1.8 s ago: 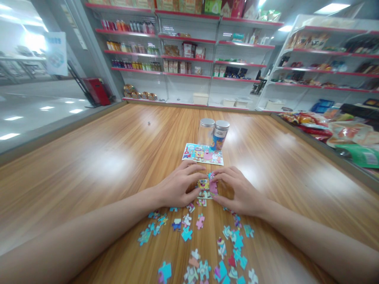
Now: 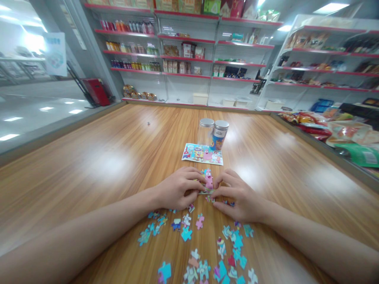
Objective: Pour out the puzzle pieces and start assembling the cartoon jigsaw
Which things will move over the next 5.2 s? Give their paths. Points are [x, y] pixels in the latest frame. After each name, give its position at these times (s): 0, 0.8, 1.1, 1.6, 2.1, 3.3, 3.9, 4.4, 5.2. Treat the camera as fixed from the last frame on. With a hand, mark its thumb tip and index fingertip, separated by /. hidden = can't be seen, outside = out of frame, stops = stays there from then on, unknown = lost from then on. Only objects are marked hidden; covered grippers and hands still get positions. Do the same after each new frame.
white multicolored puzzle edge piece: [209, 198] [210, 196] [210, 193] [218, 181] [214, 182] [215, 186] stops
left hand: [197, 191]/[209, 194] [195, 185]/[201, 190] [195, 185]/[201, 189] [195, 186]/[201, 190] [195, 186]/[202, 189] [195, 187]/[203, 190] stops
right hand: [216, 203]/[212, 199] [214, 198]/[217, 197] [216, 194]/[218, 195] [220, 182]/[226, 187] [219, 185]/[215, 181] [224, 181]/[221, 183] [222, 182]/[220, 182] [220, 185]/[220, 184] [220, 188]/[220, 185]

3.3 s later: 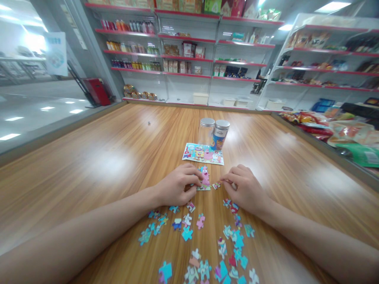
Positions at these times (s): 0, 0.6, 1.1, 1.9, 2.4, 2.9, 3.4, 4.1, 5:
right hand: [225, 181]/[222, 183] [223, 182]/[221, 182] [221, 185]/[220, 183] [220, 187]/[221, 185] [220, 188]/[221, 187] [220, 188]/[221, 187] [219, 188]/[221, 187] [219, 188]/[222, 187] [221, 191]/[221, 190]

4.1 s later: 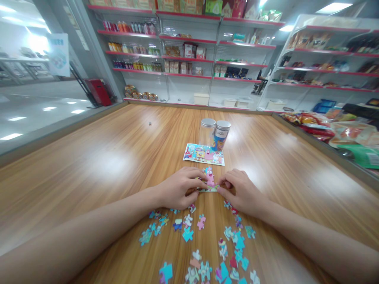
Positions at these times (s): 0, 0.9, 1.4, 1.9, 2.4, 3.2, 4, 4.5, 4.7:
right hand: [220, 189]/[222, 188] [222, 192]/[222, 191] [220, 192]/[222, 192] [219, 192]/[219, 194] [219, 192]/[214, 193] [219, 192]/[215, 194] [216, 199]/[207, 180] [217, 195]/[207, 180] [217, 195]/[208, 181]

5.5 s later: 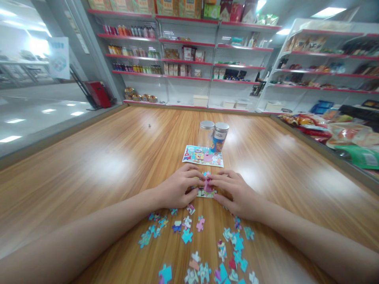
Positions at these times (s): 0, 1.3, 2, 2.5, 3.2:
pink puzzle piece: [200, 224] [210, 216] [212, 218] [212, 213] [213, 210]
left hand: [198, 190]/[209, 188] [197, 194]/[205, 195] [195, 207]/[202, 210] [196, 210]/[204, 212] [194, 211]/[205, 213]
right hand: [216, 196]/[207, 185] [216, 214]/[212, 212] [218, 215]/[217, 214] [216, 215]/[208, 213] [220, 208]/[216, 212]

